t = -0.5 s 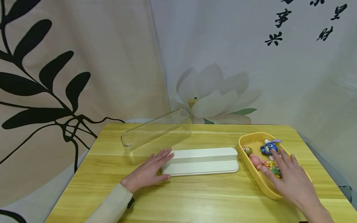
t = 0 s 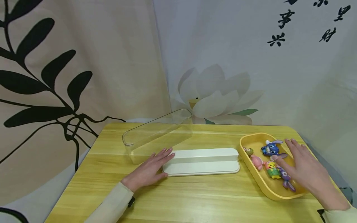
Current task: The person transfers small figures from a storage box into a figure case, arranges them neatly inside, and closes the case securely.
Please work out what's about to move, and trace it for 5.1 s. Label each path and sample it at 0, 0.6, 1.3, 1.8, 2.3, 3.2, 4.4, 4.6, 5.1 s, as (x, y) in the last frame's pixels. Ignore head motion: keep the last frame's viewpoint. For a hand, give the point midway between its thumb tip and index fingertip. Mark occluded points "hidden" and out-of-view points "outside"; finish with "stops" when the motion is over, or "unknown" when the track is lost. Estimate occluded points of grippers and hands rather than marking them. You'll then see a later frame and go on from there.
blue Stitch figure: (272, 149) (272, 149) (272, 149) (269, 151) (267, 151) (268, 148) (199, 157) (192, 159) (180, 161)
right hand: (277, 147) (276, 141) (272, 149) (268, 151) (263, 151) (266, 147) (196, 156) (187, 158) (176, 161)

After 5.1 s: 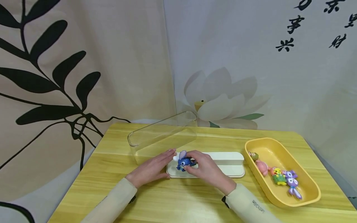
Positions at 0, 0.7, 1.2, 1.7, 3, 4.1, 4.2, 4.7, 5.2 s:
blue Stitch figure: (185, 163) (180, 167) stops
right hand: (180, 163) (175, 167) (173, 166) (178, 163) (251, 158) (255, 163) (254, 163) (252, 167) (252, 169)

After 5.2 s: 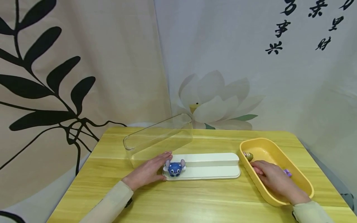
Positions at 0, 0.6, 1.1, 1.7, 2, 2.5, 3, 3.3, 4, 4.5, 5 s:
pink figure with green-topped hat: (258, 170) (261, 165) (264, 161) (250, 160) (238, 161) (221, 161) (206, 165) (200, 166) (192, 169) stops
right hand: (247, 169) (255, 165) (259, 161) (246, 161) (234, 161) (218, 161) (202, 164) (195, 166) (186, 168) (184, 168) (190, 168)

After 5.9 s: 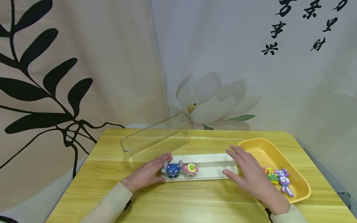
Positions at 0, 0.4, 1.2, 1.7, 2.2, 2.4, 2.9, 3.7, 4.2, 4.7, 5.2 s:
golden-haired girl figure in pink dress: (246, 157) (246, 157) (246, 157) (246, 157) (246, 157) (246, 157) (246, 157) (247, 154) (251, 152) stops
right hand: (221, 160) (239, 151) (246, 143) (244, 146) (244, 148) (243, 150) (241, 158) (245, 156) (249, 151) (250, 151) (246, 151)

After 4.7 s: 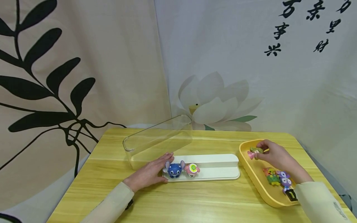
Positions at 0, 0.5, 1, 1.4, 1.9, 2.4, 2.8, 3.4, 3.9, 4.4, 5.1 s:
golden-haired girl figure in pink dress: (255, 152) (252, 152) (242, 154) (234, 155) (225, 159) (216, 163) (211, 166) (209, 168) (207, 169) stops
right hand: (252, 152) (248, 152) (239, 153) (231, 155) (222, 158) (213, 163) (208, 165) (205, 167) (203, 168) (201, 169) (199, 170)

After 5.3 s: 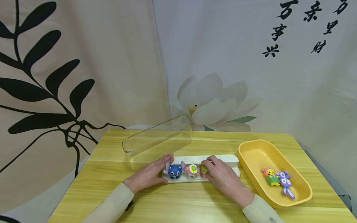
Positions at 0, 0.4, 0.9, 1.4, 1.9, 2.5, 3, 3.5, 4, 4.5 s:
yellow and green figure: (271, 177) (271, 177) (271, 177) (271, 177) (271, 177) (271, 177) (271, 177) (266, 175) stops
right hand: (199, 169) (209, 165) (230, 162) (253, 160) (263, 161) (260, 166) (259, 170) (258, 172) (253, 172) (253, 173)

